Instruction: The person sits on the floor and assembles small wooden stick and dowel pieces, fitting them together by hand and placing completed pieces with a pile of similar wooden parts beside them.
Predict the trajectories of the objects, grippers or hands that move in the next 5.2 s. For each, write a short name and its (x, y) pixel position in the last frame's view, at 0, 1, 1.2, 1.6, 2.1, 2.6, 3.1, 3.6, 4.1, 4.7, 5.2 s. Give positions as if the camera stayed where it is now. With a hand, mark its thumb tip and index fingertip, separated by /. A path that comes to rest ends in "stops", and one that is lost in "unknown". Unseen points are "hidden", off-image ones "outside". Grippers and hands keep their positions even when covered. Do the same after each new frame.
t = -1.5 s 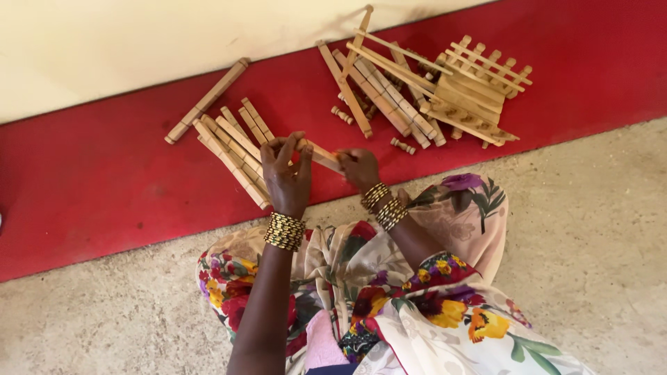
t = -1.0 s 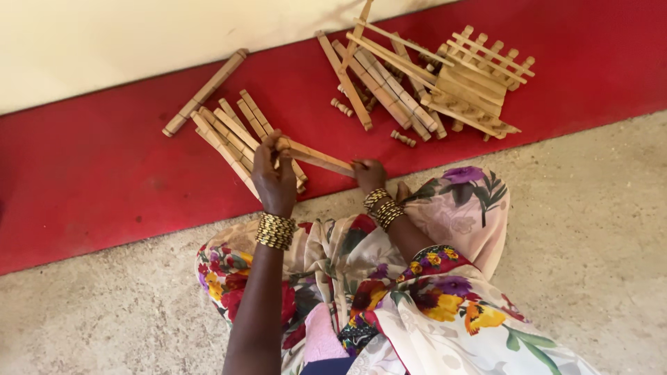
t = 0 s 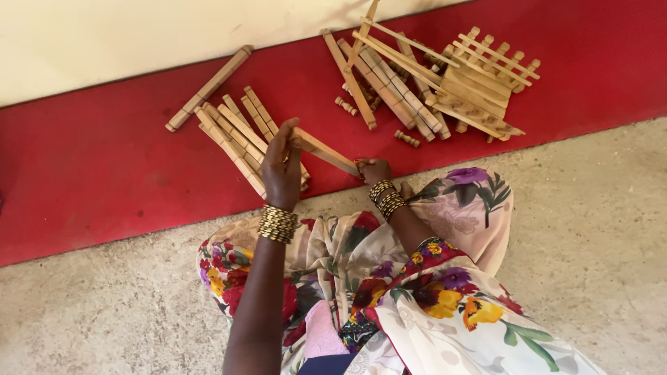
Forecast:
grooved wooden stick: (326, 153) (336, 151) (319, 149) (327, 151) (315, 142) (328, 142) (332, 147) (322, 141) (322, 146) (332, 153) (318, 145)
small orange sanding scrap: (361, 164) (315, 115) (324, 137) (352, 158) (316, 131) (338, 132) (359, 149) (324, 132) (346, 145) (369, 161) (321, 134)
left hand: (299, 140)/(291, 120) (322, 145)/(316, 136) (310, 142)/(310, 141) (302, 133)/(296, 123) (301, 133)/(298, 124) (308, 134)/(301, 116) (308, 141)/(303, 121) (313, 137)/(305, 122) (303, 138)/(295, 120) (302, 146)/(294, 130) (313, 146)/(308, 128)
right hand: (352, 162)/(350, 162) (323, 122)/(320, 130) (337, 131)/(335, 138) (348, 150)/(346, 158) (331, 135)/(326, 129) (337, 132)/(337, 127) (349, 145)/(345, 145) (340, 141)/(337, 129) (340, 144)/(338, 142) (359, 158)/(356, 156) (332, 145)/(329, 137)

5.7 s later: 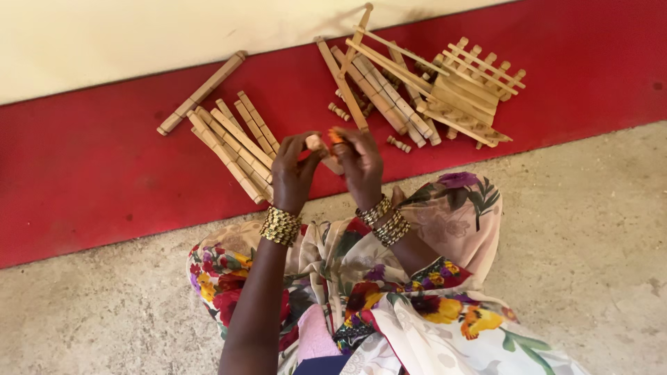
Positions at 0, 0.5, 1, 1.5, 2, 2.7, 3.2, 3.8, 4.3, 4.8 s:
grooved wooden stick: (326, 155) (314, 154) (312, 147) (318, 148) (311, 151) (302, 152) (328, 139) (332, 148) (328, 158) (323, 161)
small orange sanding scrap: (335, 136) (306, 139) (314, 132) (325, 138) (307, 140) (361, 159) (403, 97) (322, 133) (315, 133) (310, 131)
left hand: (322, 150)/(318, 133) (320, 155)/(317, 138) (319, 155)/(303, 128) (315, 149)/(310, 137) (316, 157)/(308, 142) (272, 157)/(269, 151) (283, 156)/(289, 158) (341, 160)/(322, 126) (329, 144)/(326, 133) (321, 147)/(310, 131)
right hand: (340, 149)/(339, 136) (320, 140)/(317, 127) (323, 136)/(321, 133) (331, 148)/(325, 136) (321, 143)/(314, 134) (370, 143)/(360, 139) (417, 103)/(407, 96) (329, 132)/(330, 130) (329, 130)/(327, 123) (316, 145)/(310, 135)

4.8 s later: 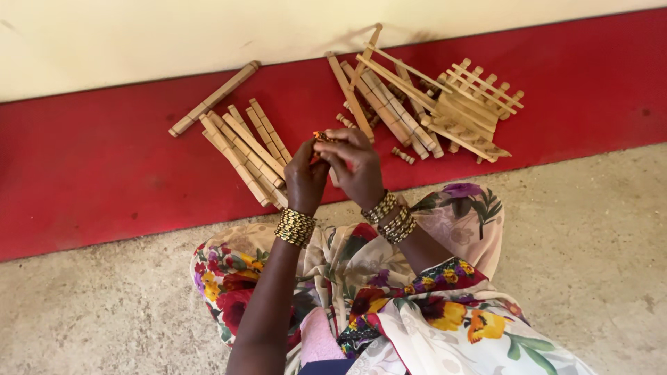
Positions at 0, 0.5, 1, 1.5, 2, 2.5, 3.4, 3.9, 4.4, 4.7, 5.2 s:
grooved wooden stick: (330, 167) (322, 160) (314, 159) (317, 162) (305, 154) (312, 163) (309, 162) (300, 163) (301, 156) (313, 162) (307, 154)
small orange sanding scrap: (320, 136) (329, 141) (314, 144) (312, 142) (305, 144) (321, 159) (330, 165) (315, 162) (304, 149) (340, 166) (310, 146)
left hand: (328, 154)/(319, 138) (316, 152)/(309, 132) (306, 152)/(299, 133) (303, 155)/(298, 131) (295, 147)/(290, 131) (296, 147)/(291, 134) (296, 146)/(290, 138) (280, 152)/(277, 140) (297, 148)/(292, 140) (297, 152)/(294, 138) (303, 150)/(299, 137)
right hand: (325, 150)/(320, 141) (334, 135)/(330, 130) (318, 155)/(314, 140) (318, 153)/(316, 143) (314, 157)/(313, 150) (324, 161)/(316, 153) (322, 165)/(319, 158) (319, 165)/(315, 156) (321, 161)/(320, 150) (333, 169)/(332, 160) (324, 159)/(323, 153)

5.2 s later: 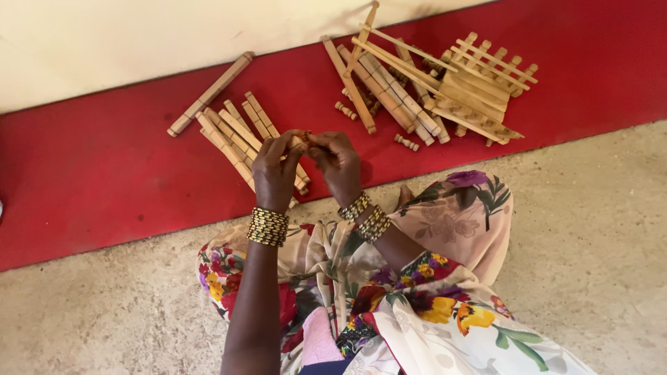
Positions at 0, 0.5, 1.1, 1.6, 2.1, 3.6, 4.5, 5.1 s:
grooved wooden stick: (306, 147) (315, 148) (320, 150) (306, 163) (315, 155) (316, 145) (319, 162) (333, 143)
small orange sanding scrap: (311, 138) (333, 146) (348, 153) (327, 155) (339, 149) (315, 129) (366, 146) (324, 145)
left hand: (300, 144)/(296, 131) (298, 139)/(295, 130) (301, 140)/(296, 133) (293, 162)/(286, 153) (300, 151)/(291, 148) (311, 144)/(307, 131) (281, 168)/(280, 169) (334, 153)/(325, 120)
right hand: (325, 151)/(324, 144) (336, 149)/(334, 145) (336, 155)/(336, 149) (338, 151)/(333, 147) (338, 150)/(338, 149) (328, 143)/(323, 135) (370, 141)/(366, 139) (342, 138)/(337, 139)

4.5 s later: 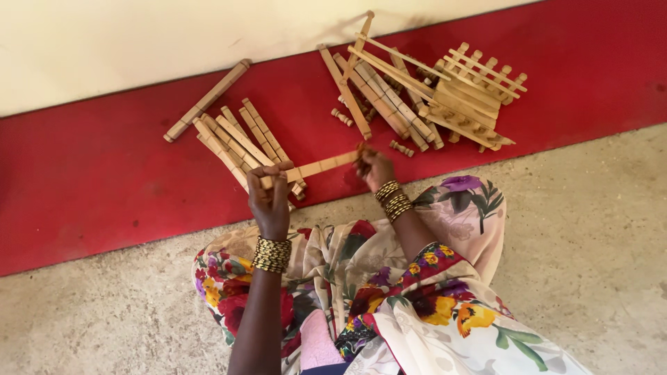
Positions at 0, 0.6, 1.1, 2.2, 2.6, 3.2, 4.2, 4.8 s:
grooved wooden stick: (316, 168) (330, 148) (331, 155) (337, 147) (323, 153) (322, 158) (308, 153) (314, 159)
small orange sanding scrap: (362, 152) (321, 150) (340, 149) (336, 138) (331, 143) (343, 160) (317, 145) (347, 171)
left hand: (278, 173)/(277, 174) (331, 158)/(321, 126) (329, 154)/(324, 131) (339, 152)/(338, 140) (312, 145)/(306, 125) (307, 149)/(302, 132) (292, 145)/(288, 133) (291, 145)/(282, 133)
right hand: (366, 147)/(361, 145) (339, 144)/(334, 144) (358, 143)/(343, 137) (337, 141)/(334, 135) (329, 140)/(327, 131) (334, 155)/(331, 152) (320, 151)/(314, 148) (341, 163)/(336, 166)

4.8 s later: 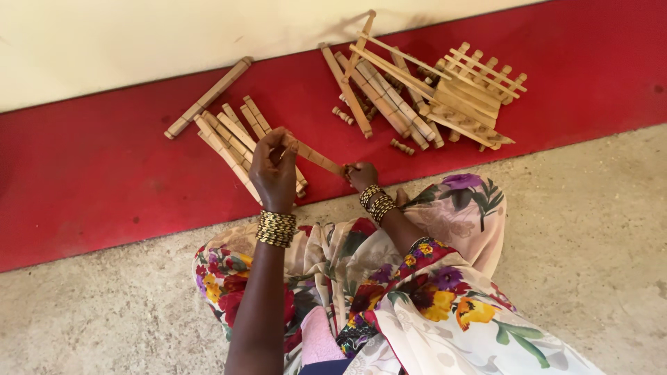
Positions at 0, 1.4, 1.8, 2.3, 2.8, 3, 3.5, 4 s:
grooved wooden stick: (315, 157) (314, 158) (326, 164) (312, 159) (301, 138) (266, 120) (313, 126) (300, 165)
small orange sanding scrap: (347, 170) (323, 153) (345, 168) (328, 160) (341, 178) (330, 161) (330, 155) (307, 163)
left hand: (292, 143)/(283, 130) (303, 145)/(296, 132) (307, 150)/(310, 140) (307, 153)/(303, 140) (324, 153)/(323, 155) (300, 137)/(305, 136) (296, 165)/(294, 161) (298, 158)/(288, 165)
right hand: (341, 162)/(336, 165) (330, 155)/(326, 148) (342, 165)/(337, 165) (331, 157)/(328, 154) (336, 168)/(332, 165) (328, 160)/(325, 158) (328, 157)/(324, 154) (317, 168)/(314, 159)

